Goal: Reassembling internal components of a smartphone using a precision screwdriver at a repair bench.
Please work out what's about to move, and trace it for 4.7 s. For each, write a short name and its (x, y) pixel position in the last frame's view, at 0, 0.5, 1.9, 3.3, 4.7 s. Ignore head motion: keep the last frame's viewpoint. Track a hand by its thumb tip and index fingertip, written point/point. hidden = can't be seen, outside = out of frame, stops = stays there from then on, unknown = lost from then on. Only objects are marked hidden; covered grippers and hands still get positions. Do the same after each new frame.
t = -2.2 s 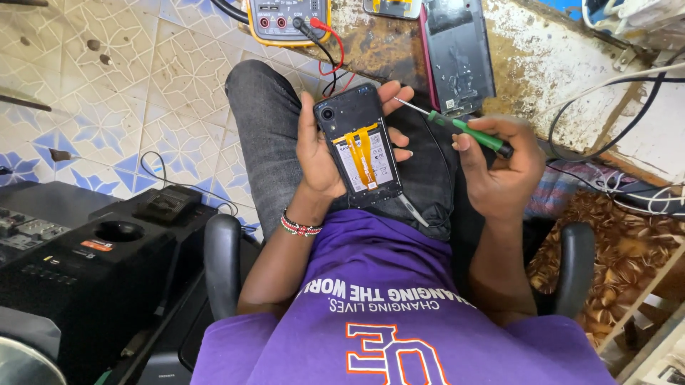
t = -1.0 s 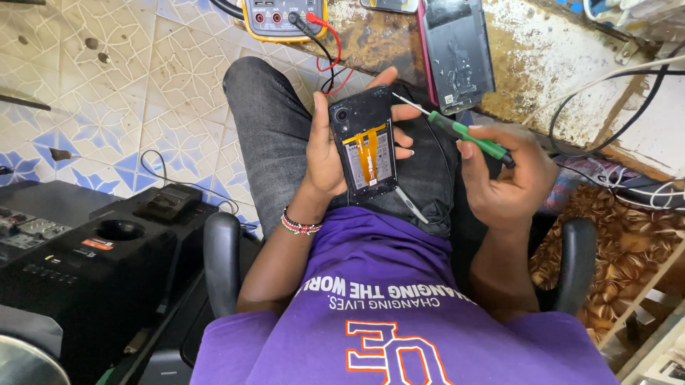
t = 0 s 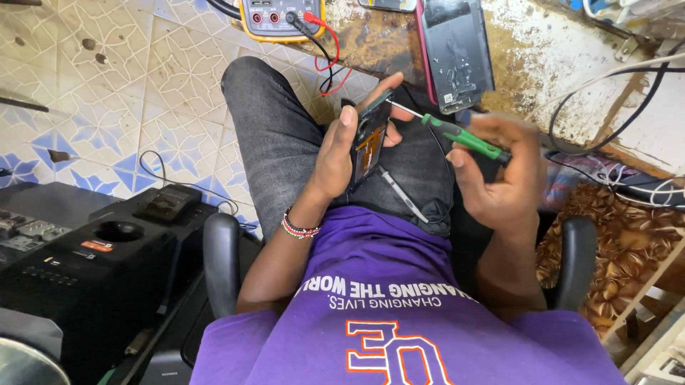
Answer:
black smartphone with exposed battery: (369, 142) (371, 144) (369, 145) (381, 132) (376, 139)
green-handled precision screwdriver: (451, 132) (451, 133) (469, 112) (476, 113) (473, 131)
left hand: (349, 109)/(398, 78) (356, 113)/(397, 82) (342, 97)/(394, 81) (330, 75)/(420, 61) (324, 86)/(403, 63)
right hand: (459, 145)/(475, 124) (475, 137)/(474, 151) (473, 120)/(486, 115) (485, 122)/(496, 116) (484, 142)/(492, 137)

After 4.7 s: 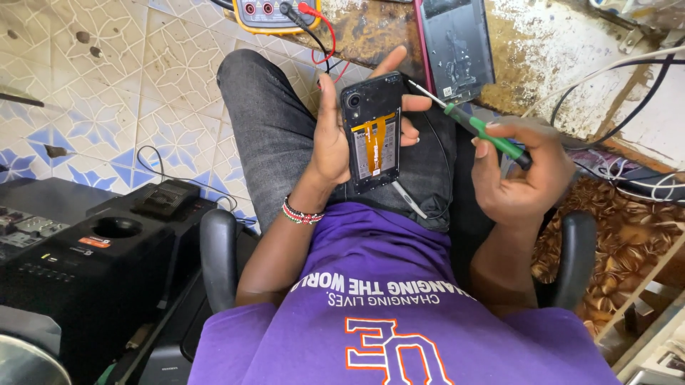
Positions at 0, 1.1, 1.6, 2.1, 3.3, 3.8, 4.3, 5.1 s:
green-handled precision screwdriver: (473, 124) (430, 136) (433, 136) (435, 138) (478, 95) (481, 89) (468, 109) (462, 118)
left hand: (320, 77)/(402, 54) (355, 82)/(400, 62) (357, 81)/(403, 64) (359, 81)/(404, 66) (334, 76)/(395, 63) (325, 76)/(405, 68) (305, 75)/(400, 57) (314, 87)/(406, 71)
right hand: (484, 136)/(492, 131) (461, 143)/(455, 159) (446, 148)/(458, 143) (449, 144)/(458, 147) (478, 102)/(492, 95) (486, 92)/(495, 83) (477, 116)/(485, 109) (467, 126)/(479, 116)

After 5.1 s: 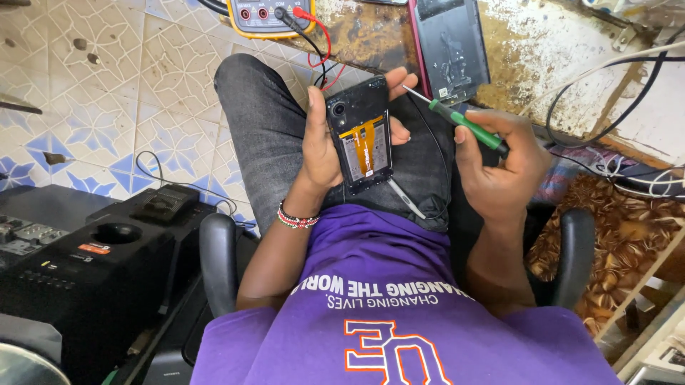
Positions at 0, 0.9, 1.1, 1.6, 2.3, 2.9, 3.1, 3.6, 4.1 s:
black smartphone with exposed battery: (361, 134) (366, 137) (369, 137) (369, 137) (369, 135) (374, 141) (389, 143) (412, 128) (379, 130)
green-handled precision screwdriver: (456, 119) (453, 125) (454, 127) (459, 126) (453, 123) (475, 109) (487, 107) (509, 103) (497, 99)
left hand: (309, 91)/(400, 73) (322, 96)/(398, 68) (333, 102)/(399, 71) (339, 102)/(405, 79) (340, 102)/(402, 73) (340, 89)/(411, 74) (359, 87)/(428, 74) (387, 69)/(438, 60) (341, 71)/(416, 60)
right hand: (462, 126)/(473, 117) (466, 135)/(470, 127) (476, 132)/(473, 138) (476, 132)/(478, 119) (462, 131)/(468, 127) (488, 111)/(488, 113) (505, 106)/(503, 113) (530, 105)/(523, 111) (502, 101)/(510, 98)

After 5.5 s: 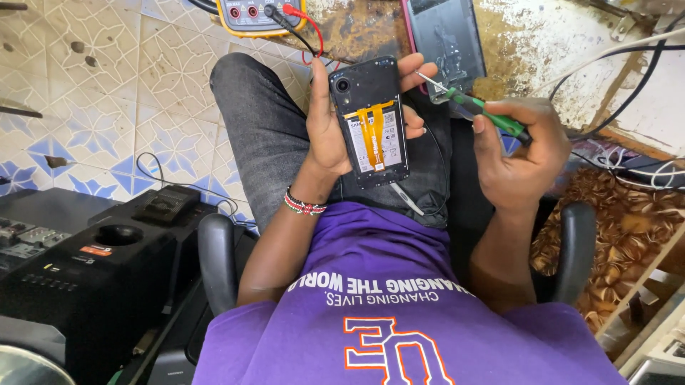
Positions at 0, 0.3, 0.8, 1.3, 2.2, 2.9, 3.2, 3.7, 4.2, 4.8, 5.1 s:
green-handled precision screwdriver: (475, 107) (475, 106) (476, 109) (475, 110) (445, 119) (447, 120) (447, 121) (447, 123) (446, 122) (486, 95) (477, 94)
left hand: (312, 63)/(419, 57) (312, 64)/(418, 59) (317, 67)/(418, 62) (320, 70)/(407, 46) (341, 77)/(413, 60) (359, 81)/(414, 113) (362, 82)/(415, 114) (363, 82)/(418, 74) (357, 78)/(417, 75) (316, 63)/(413, 66) (311, 62)/(404, 63)
right hand: (481, 113)/(492, 110) (483, 113)/(494, 110) (483, 116)/(493, 111) (488, 116)/(498, 112) (460, 130)/(467, 126) (476, 127)/(473, 141) (471, 129)/(469, 146) (473, 127)/(470, 140) (463, 126)/(467, 128) (494, 102)/(502, 107) (488, 104)/(489, 102)

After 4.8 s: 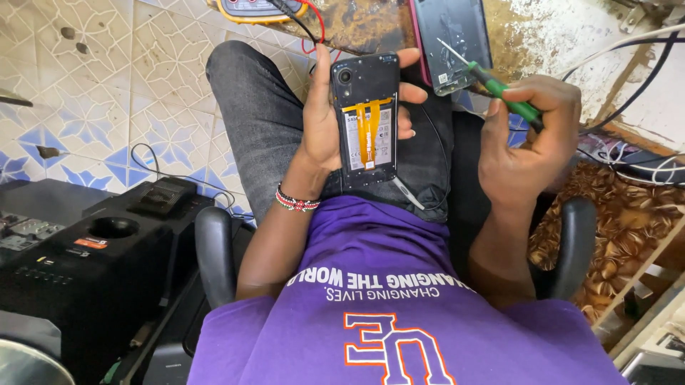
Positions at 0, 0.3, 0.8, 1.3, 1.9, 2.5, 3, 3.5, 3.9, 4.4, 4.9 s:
green-handled precision screwdriver: (492, 86) (482, 85) (482, 86) (469, 97) (464, 100) (461, 104) (421, 135) (407, 131) (410, 134) stops
left hand: (316, 51)/(417, 55) (311, 50)/(407, 52) (318, 51)/(411, 55) (311, 53)/(411, 50) (305, 52)/(412, 56) (324, 65)/(408, 55) (313, 57)/(396, 38) (318, 58)/(395, 41) (336, 61)/(396, 45) stops
right hand: (501, 94)/(509, 99) (493, 95)/(495, 93) (493, 98)/(496, 94) (480, 101)/(488, 111) (476, 107)/(484, 114) (471, 110)/(480, 107) (443, 144)/(443, 143) (427, 141)/(427, 139) (429, 142)/(430, 133) (425, 141)/(437, 142) (419, 146)/(429, 130)

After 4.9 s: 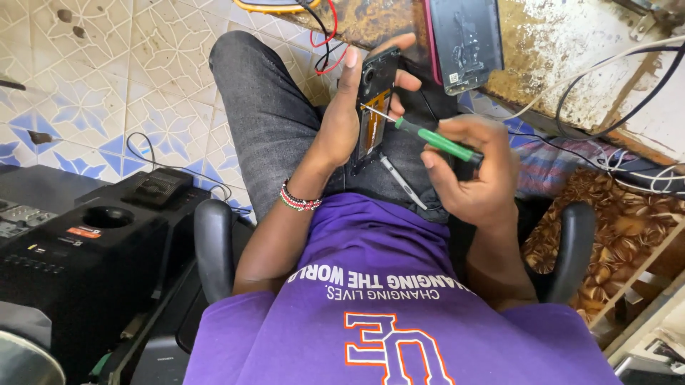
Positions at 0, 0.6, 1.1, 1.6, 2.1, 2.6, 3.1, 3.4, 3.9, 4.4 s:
black smartphone with exposed battery: (375, 110) (373, 112) (370, 113) (366, 114) (364, 120) (363, 116) stops
green-handled precision screwdriver: (426, 135) (424, 137) (418, 145) (477, 118) (537, 38) (539, 31) stops
left hand: (351, 52)/(410, 41) (353, 54)/(411, 43) (346, 55)/(408, 41) (330, 53)/(398, 43) (326, 51)/(400, 50) (326, 51)/(398, 50) (323, 51)/(396, 51) stops
right hand: (432, 145)/(442, 129) (443, 136)/(441, 152) (430, 141)/(433, 156) (484, 125)/(482, 104) (514, 67)/(518, 42) (470, 70)/(481, 65) (478, 62)/(485, 66) (473, 67)/(484, 64) (475, 58)/(479, 68) (471, 53)/(480, 57)

